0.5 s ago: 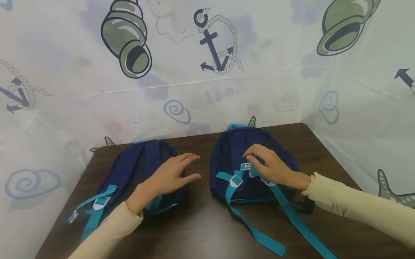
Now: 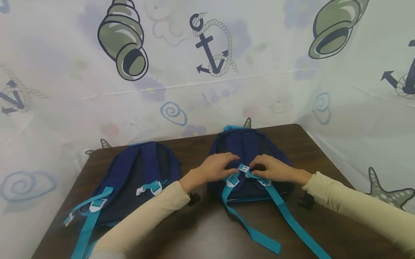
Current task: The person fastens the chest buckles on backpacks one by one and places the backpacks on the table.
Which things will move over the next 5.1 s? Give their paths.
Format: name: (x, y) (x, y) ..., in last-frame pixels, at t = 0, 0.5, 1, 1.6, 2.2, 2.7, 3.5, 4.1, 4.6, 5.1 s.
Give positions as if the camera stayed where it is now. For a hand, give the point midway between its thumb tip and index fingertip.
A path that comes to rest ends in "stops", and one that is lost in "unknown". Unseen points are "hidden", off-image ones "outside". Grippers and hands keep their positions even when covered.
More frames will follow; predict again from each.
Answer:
teal chest strap with white pronged buckle: (243, 168) (244, 170) (243, 165) (243, 159) (243, 160) (234, 169) stops
teal chest strap with white buckle socket: (250, 174) (248, 175) (254, 167) (253, 158) (250, 160) (241, 167) (244, 169) stops
teal chest strap with white pronged buckle: (69, 219) (69, 219) (69, 219) (69, 219) (69, 219) (69, 219) (71, 209) (69, 215) (68, 198) (116, 164)
teal chest strap with white buckle socket: (141, 191) (141, 191) (141, 191) (141, 191) (141, 191) (141, 191) (141, 191) (136, 191) (140, 185) (142, 176)
left hand: (233, 165) (241, 170) (239, 166) (238, 160) (242, 160) (223, 169) (83, 202) (64, 218) (61, 202) (112, 165)
right hand: (246, 171) (244, 177) (251, 168) (251, 159) (246, 161) (235, 165) (149, 186) (133, 193) (136, 186) (137, 179)

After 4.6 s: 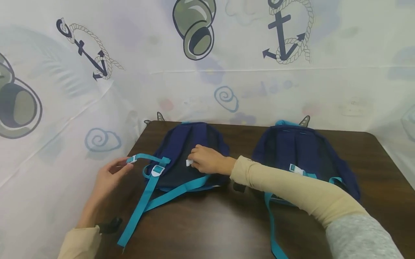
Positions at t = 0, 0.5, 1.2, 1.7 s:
teal chest strap with white pronged buckle: (132, 160) (173, 139) (187, 156) (187, 155)
left hand: (127, 162) (169, 140) (183, 154) (187, 153)

